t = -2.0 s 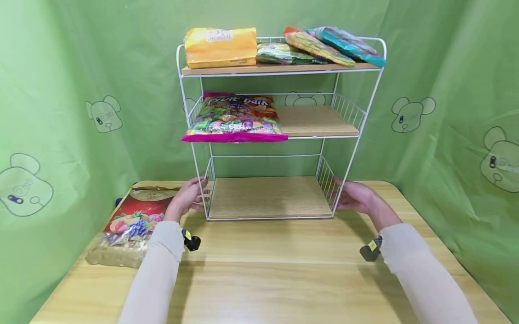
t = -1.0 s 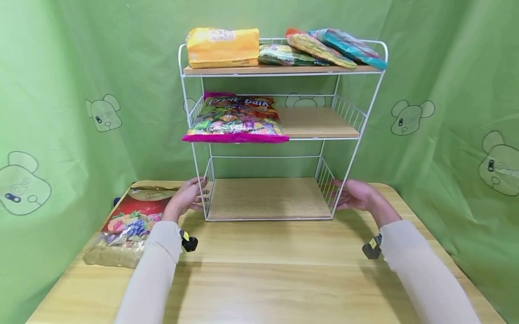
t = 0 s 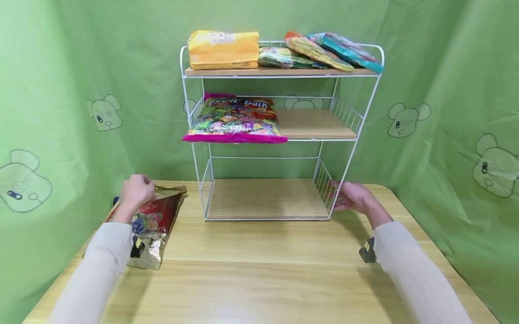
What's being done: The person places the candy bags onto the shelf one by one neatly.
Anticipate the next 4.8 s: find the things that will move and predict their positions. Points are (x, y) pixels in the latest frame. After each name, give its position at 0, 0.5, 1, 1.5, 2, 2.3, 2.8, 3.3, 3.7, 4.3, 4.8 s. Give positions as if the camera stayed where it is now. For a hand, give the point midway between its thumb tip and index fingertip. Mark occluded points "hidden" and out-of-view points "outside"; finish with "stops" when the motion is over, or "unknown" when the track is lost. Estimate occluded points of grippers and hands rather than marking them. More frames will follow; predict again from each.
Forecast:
red and gold candy bag: (146, 224) (146, 225) (145, 225) (148, 226) (158, 229) (165, 231) (168, 231) (169, 231) (169, 231) (169, 232) (164, 228)
left hand: (168, 186) (142, 212) (141, 219) (145, 221) (160, 224) (164, 225) (168, 224) (167, 224) (168, 225) (169, 222) (171, 207)

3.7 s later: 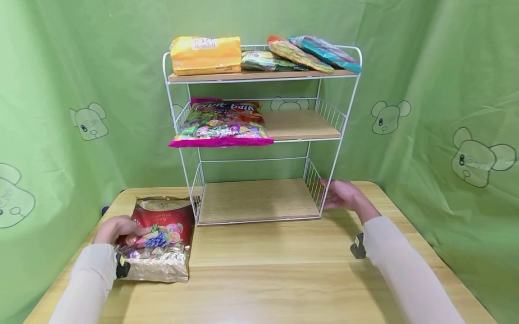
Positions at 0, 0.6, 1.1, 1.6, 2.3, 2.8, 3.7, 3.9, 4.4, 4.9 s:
red and gold candy bag: (160, 238) (160, 238) (155, 234) (148, 235) (147, 241) (154, 244) (224, 207) (232, 202) (242, 206) (241, 208)
left hand: (158, 231) (160, 229) (161, 213) (164, 203) (172, 211) (179, 216) (232, 187) (235, 183) (241, 189) (235, 197)

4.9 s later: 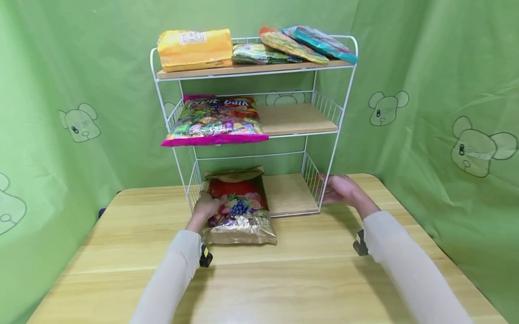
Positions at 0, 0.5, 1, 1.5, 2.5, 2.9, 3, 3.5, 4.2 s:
red and gold candy bag: (238, 206) (237, 206) (236, 206) (235, 203) (228, 198) (228, 198) (228, 197) (228, 197) hidden
left hand: (232, 195) (260, 199) (271, 217) (269, 212) (259, 203) (257, 203) (256, 203) (253, 210) unknown

